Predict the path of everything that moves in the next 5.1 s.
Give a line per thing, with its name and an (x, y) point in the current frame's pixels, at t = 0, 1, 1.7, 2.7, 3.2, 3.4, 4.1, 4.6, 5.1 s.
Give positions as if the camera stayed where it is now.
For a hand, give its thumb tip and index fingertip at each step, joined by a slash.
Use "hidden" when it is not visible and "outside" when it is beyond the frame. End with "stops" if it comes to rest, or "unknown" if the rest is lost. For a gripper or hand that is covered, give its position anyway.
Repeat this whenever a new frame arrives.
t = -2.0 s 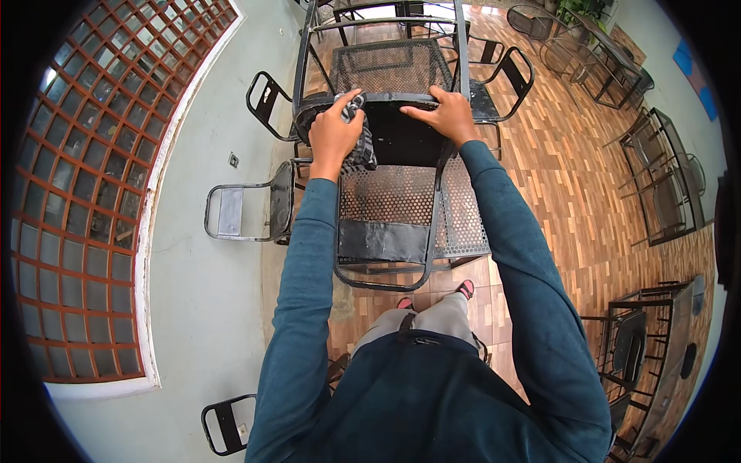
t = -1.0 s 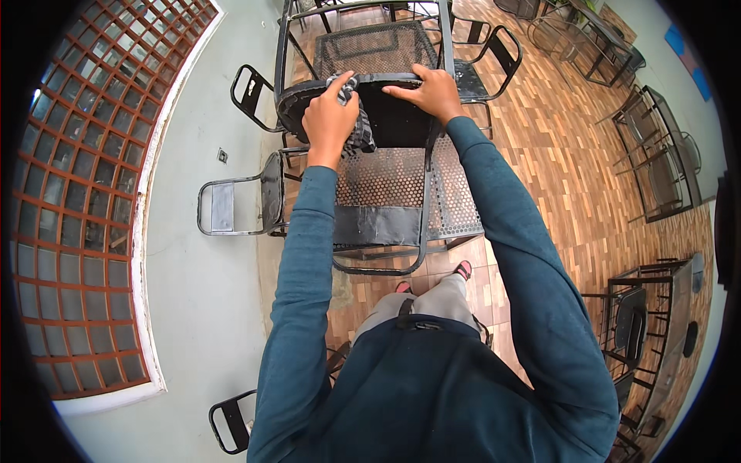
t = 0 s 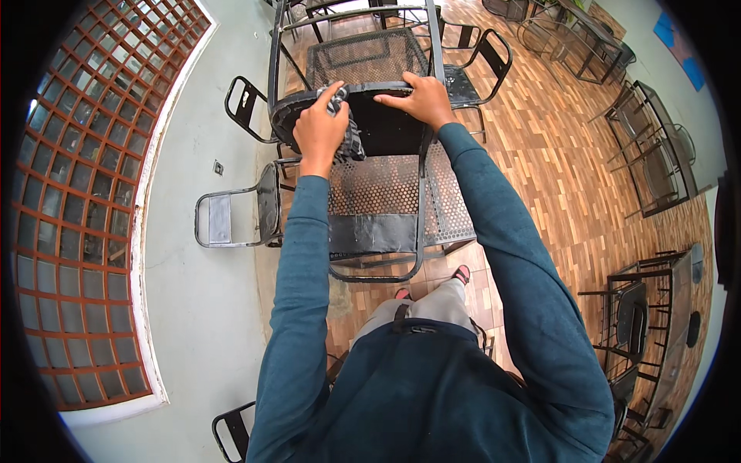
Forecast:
left hand: (342, 104)/(338, 84) (350, 103)/(345, 83) (336, 105)/(333, 84) (354, 104)/(350, 83) (338, 107)/(334, 85) (350, 108)/(348, 83) (347, 110)/(346, 86) (342, 105)/(339, 83) (359, 105)/(356, 81)

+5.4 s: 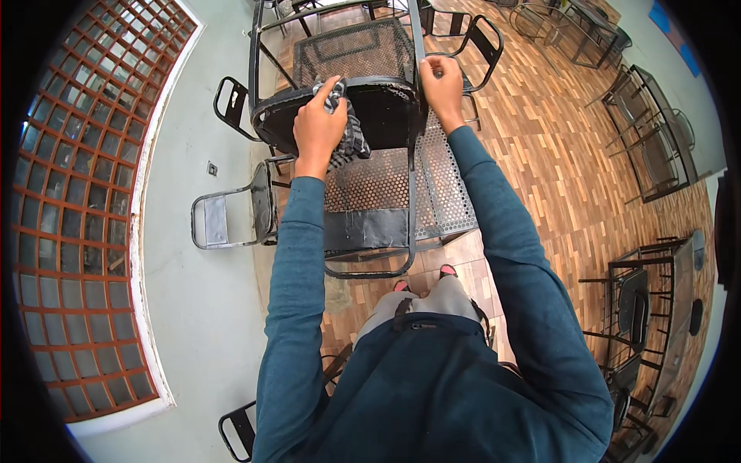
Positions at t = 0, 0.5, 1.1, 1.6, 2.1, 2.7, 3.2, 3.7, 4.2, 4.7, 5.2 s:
black and grey checkered cloth: (351, 130) (365, 127) (376, 128) (360, 128) (370, 129) (366, 131) (380, 130) (388, 128) (379, 129) (382, 129) (395, 126)
left hand: (340, 100)/(336, 79) (359, 103)/(353, 75) (367, 98)/(365, 73) (348, 105)/(341, 80) (360, 103)/(352, 78) (348, 98)/(343, 79) (365, 99)/(361, 80) (373, 100)/(373, 83) (367, 96)/(368, 82) (376, 94)/(375, 81) (390, 93)/(389, 83)
right hand: (415, 63)/(424, 63) (401, 72)/(404, 79) stops

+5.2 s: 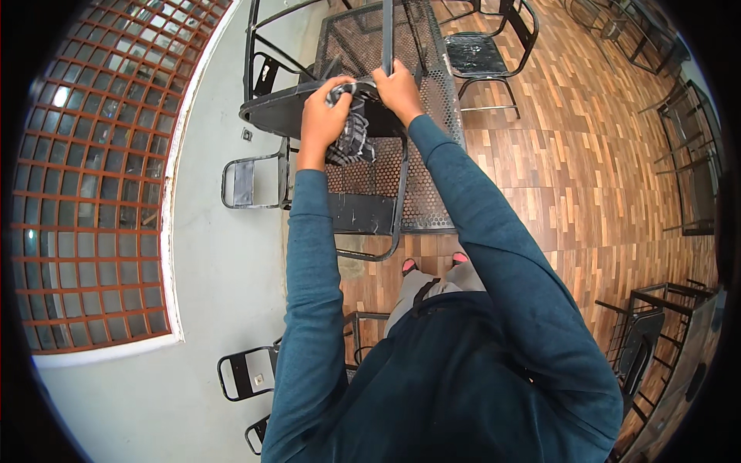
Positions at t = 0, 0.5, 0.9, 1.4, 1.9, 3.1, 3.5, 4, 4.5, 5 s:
black and grey checkered cloth: (353, 127) (346, 130) (340, 129) (343, 128) (359, 128) (353, 128) (356, 129) (376, 121) (386, 119) (379, 122)
left hand: (347, 94)/(349, 82) (341, 92)/(344, 83) (334, 92)/(340, 85) (343, 92)/(344, 80) (362, 99)/(362, 84) (355, 96)/(355, 82) (360, 102)/(360, 84) (369, 106)/(363, 78) (319, 64)/(318, 68) (324, 71)/(320, 86)
right hand: (375, 70)/(382, 73) (372, 72)/(380, 76) (373, 73)/(382, 78) (375, 73)/(382, 78) (372, 73)/(380, 75) (374, 71)/(384, 76) (371, 71)/(381, 77) (380, 117)/(391, 99) (389, 100)/(386, 80) (366, 100)/(366, 85)

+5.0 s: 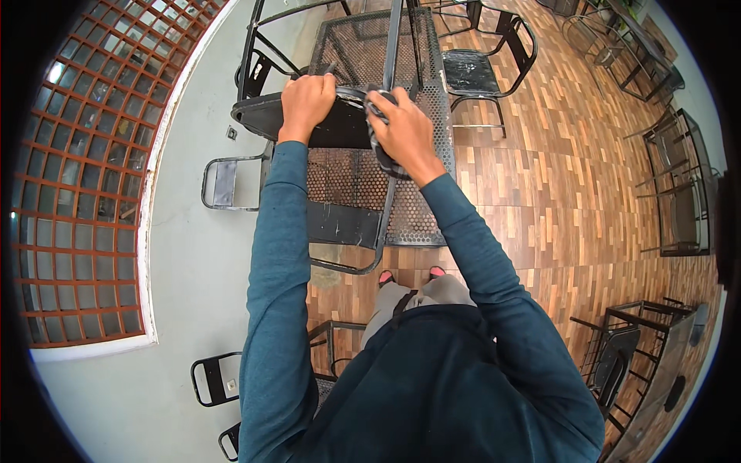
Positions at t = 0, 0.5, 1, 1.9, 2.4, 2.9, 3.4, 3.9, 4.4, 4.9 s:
black and grey checkered cloth: (382, 137) (362, 131) (360, 132) (380, 141) (380, 140) (368, 138) (396, 137) (407, 130) (405, 126) (400, 109)
left hand: (330, 77)/(323, 92) (329, 83)/(325, 87) (330, 83)/(326, 87) (330, 84)/(327, 88) (342, 81)/(337, 85) (340, 80)/(334, 84) (341, 81)/(335, 85) (341, 81)/(334, 85) (344, 78)/(335, 89) (369, 82)/(361, 85)
right hand: (372, 113)/(374, 97) (357, 108)/(355, 92) (357, 106)/(352, 91) (371, 106)/(370, 91) (373, 105)/(371, 92) (366, 109)/(365, 95) (384, 108)/(381, 94) (388, 103)/(383, 88) (388, 94)/(385, 78) (391, 79)/(397, 64)

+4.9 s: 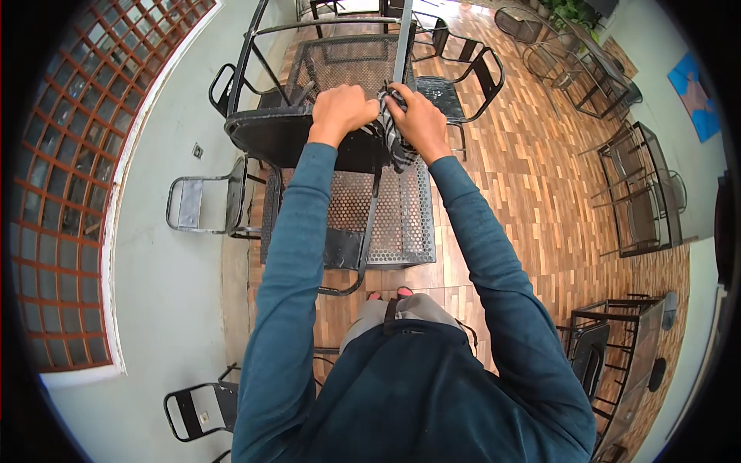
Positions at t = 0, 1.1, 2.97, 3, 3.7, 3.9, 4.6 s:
black and grey checkered cloth: (395, 132) (402, 123) (427, 122) (427, 121) (430, 123) (425, 128) (422, 127)
right hand: (390, 103)/(395, 90) (396, 109)/(388, 86) (410, 107)/(386, 84) stops

